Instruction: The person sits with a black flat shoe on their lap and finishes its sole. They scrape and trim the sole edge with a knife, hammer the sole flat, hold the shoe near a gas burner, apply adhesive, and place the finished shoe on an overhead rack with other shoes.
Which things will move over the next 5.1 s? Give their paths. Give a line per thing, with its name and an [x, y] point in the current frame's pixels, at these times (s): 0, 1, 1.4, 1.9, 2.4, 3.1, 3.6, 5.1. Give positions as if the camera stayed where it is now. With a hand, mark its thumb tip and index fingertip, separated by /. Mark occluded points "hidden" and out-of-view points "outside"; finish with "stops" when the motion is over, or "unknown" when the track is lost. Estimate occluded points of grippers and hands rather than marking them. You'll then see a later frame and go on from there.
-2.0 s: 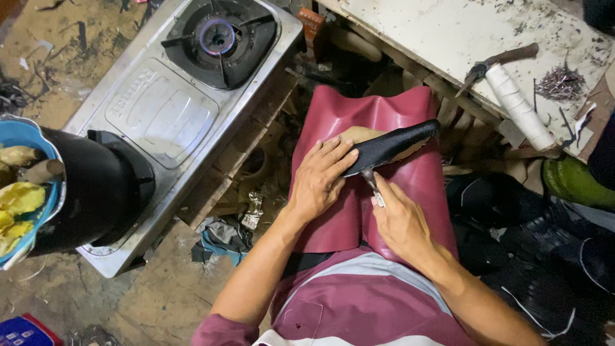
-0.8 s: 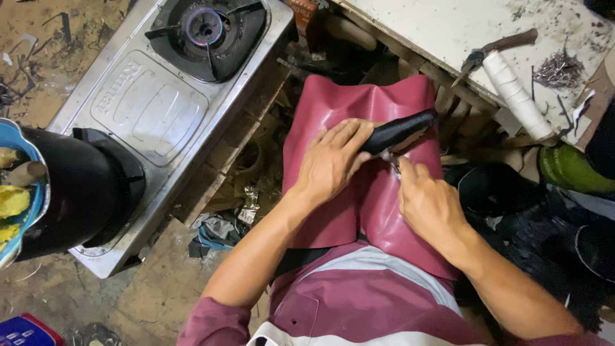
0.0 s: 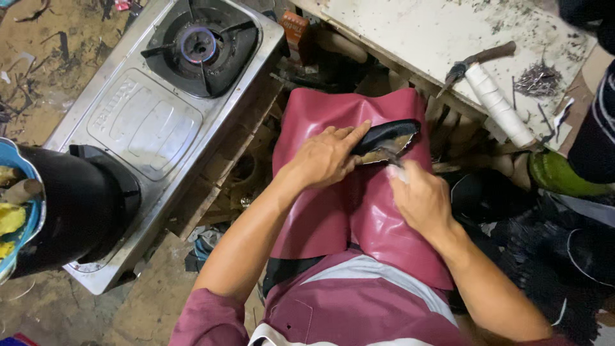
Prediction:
black flat shoe on wooden last: [375, 142] [357, 148] [357, 209] [361, 208] [372, 214] [375, 220] [371, 218] [371, 224]
pincers with white-wrapped handles: [394, 165] [395, 166] [408, 210] [396, 224] [415, 217] [420, 212] [554, 105] [414, 210]
left hand: [355, 161]/[366, 120] [327, 178]/[317, 134] [357, 194]/[369, 170] [358, 144]/[361, 164] [366, 150]/[372, 170] [383, 198]/[381, 160] [375, 184]/[370, 157] [380, 189]/[379, 182]
right hand: [393, 171]/[402, 173] [392, 176]/[405, 182] [403, 216]/[403, 231] [396, 232]/[389, 236] [412, 228]/[401, 220] [421, 231]/[411, 216] [557, 122]/[568, 120] [421, 221]/[423, 219]

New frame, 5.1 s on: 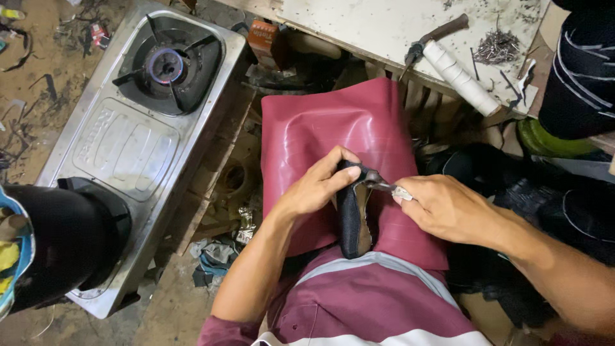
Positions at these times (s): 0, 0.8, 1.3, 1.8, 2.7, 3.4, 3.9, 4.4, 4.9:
pincers with white-wrapped handles: [392, 189] [383, 192] [376, 182] [375, 183] [386, 185] [381, 189] [369, 195] [368, 182] [390, 209]
left hand: [355, 174]/[355, 168] [334, 161]/[338, 161] [360, 184]/[350, 138] [354, 171]/[355, 138] [362, 171]/[362, 141] [359, 175]/[361, 156] [346, 178]/[352, 157] [335, 167]/[348, 149] [324, 148]/[342, 152]
right hand: [399, 199]/[403, 198] [379, 202]/[381, 195] [382, 194]/[375, 184] [384, 198]/[374, 163] [389, 199]/[380, 188] [386, 206]/[381, 168] [375, 209]/[372, 178] [368, 195]/[373, 190] [367, 206]/[373, 196]

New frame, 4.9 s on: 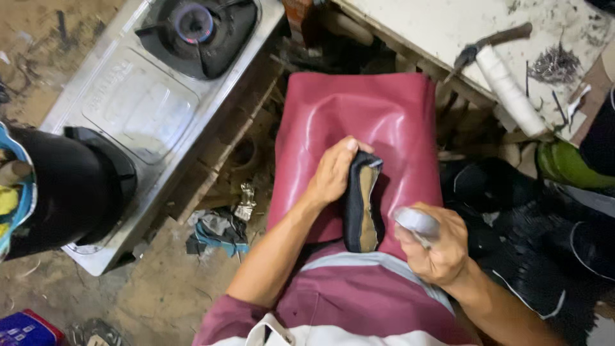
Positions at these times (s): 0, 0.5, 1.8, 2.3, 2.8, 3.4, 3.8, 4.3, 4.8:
black flat shoe on wooden last: [363, 202] [354, 199] [338, 164] [342, 163] [344, 168] [347, 175] [344, 176] [331, 161] [363, 140]
pincers with white-wrapped handles: [415, 223] [370, 194] [356, 181] [354, 189] [352, 204] [350, 220] [346, 224] [389, 246] [401, 236]
left hand: [351, 146]/[368, 151] [330, 140]/[347, 146] [323, 168]/[319, 145] [322, 175]/[324, 153] [327, 188]/[331, 167] [332, 199]/[336, 178] [328, 203]/[334, 181] [276, 159]/[289, 143] [331, 169]/[320, 120]
right hand: [392, 215]/[399, 207] [365, 204]/[377, 202] [366, 198]/[354, 161] [358, 209]/[340, 172] [354, 225]/[347, 187] [355, 240]/[353, 201] [344, 244]/[341, 220] [394, 255]/[386, 224] [445, 157]/[448, 134]

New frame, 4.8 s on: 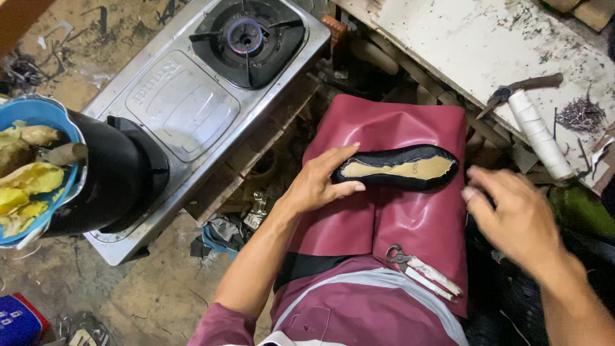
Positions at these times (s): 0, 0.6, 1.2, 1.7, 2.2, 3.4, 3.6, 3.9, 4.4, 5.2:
hammer with white-wrapped handle: [533, 126] [520, 116] [454, 251] [410, 213] [385, 191] [580, 245] [452, 204] [504, 213] [474, 189] [544, 219]
left hand: [360, 192]/[357, 144] [359, 191]/[360, 159] [361, 193]/[346, 151] [360, 190]/[343, 148] [354, 190]/[338, 149] [372, 176]/[382, 145] [372, 178]/[381, 145] [372, 198]/[383, 148] [369, 200]/[383, 150] [371, 204]/[383, 150]
right hand: [471, 193]/[476, 172] [520, 132]/[536, 106] [435, 252]/[426, 229] [386, 217]/[388, 205] [380, 216]/[379, 191] [535, 263]/[524, 230] [441, 221]/[450, 210] [456, 213]/[462, 208] [450, 210]/[453, 201] [499, 221]/[497, 207]

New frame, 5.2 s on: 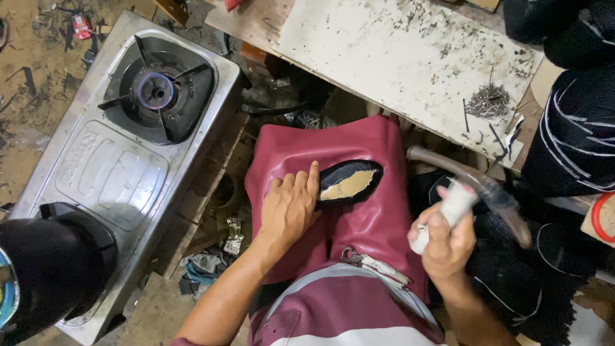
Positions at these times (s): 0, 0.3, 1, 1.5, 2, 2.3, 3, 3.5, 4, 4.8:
black flat shoe on wooden last: [333, 186] [334, 187] [332, 191] [338, 190] [319, 205] [343, 211] [311, 226] [291, 219] [318, 190] [321, 193]
hammer with white-wrapped handle: [452, 210] [484, 215] [396, 208] [425, 209] [446, 220] [451, 239] [435, 111] [417, 84] [430, 107] [430, 107]
left hand: [317, 213]/[315, 161] [317, 209]/[315, 163] [349, 212]/[324, 162] [358, 193]/[339, 170] [378, 195]/[358, 189] [349, 214]/[348, 193] [294, 189]/[310, 181] [247, 172]/[282, 158] [249, 137]/[291, 118] [273, 133]/[334, 132]
right hand: [427, 209]/[427, 194] [442, 217]/[443, 191] [392, 225]/[397, 215] [409, 215]/[410, 196] [432, 229]/[430, 211] [431, 251]/[425, 219] [427, 124]/[442, 100] [406, 123]/[419, 99] [352, 237]/[354, 213] [330, 246]/[346, 205]

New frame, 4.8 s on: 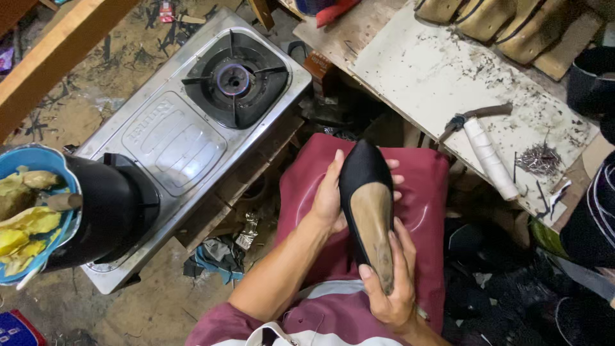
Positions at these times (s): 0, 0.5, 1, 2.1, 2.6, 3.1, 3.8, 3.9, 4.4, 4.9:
black flat shoe on wooden last: [369, 213] [361, 198] [359, 197] [358, 65] outside outside hidden hidden hidden hidden
black shoe upper: [592, 82] [592, 82] [592, 82] [592, 82] [592, 82] [592, 82] [592, 82] [592, 82] [587, 89] [454, 90]
left hand: [338, 148]/[393, 161] [329, 147]/[385, 158] [325, 163]/[380, 171] [353, 120]/[335, 73] outside outside [353, 199]/[360, 187] [355, 202]/[360, 191] [364, 199]/[370, 188] [425, 202]/[434, 164]
right hand: [365, 266]/[392, 231] [358, 279]/[394, 224] [350, 258]/[379, 213] [367, 245]/[376, 236] unknown

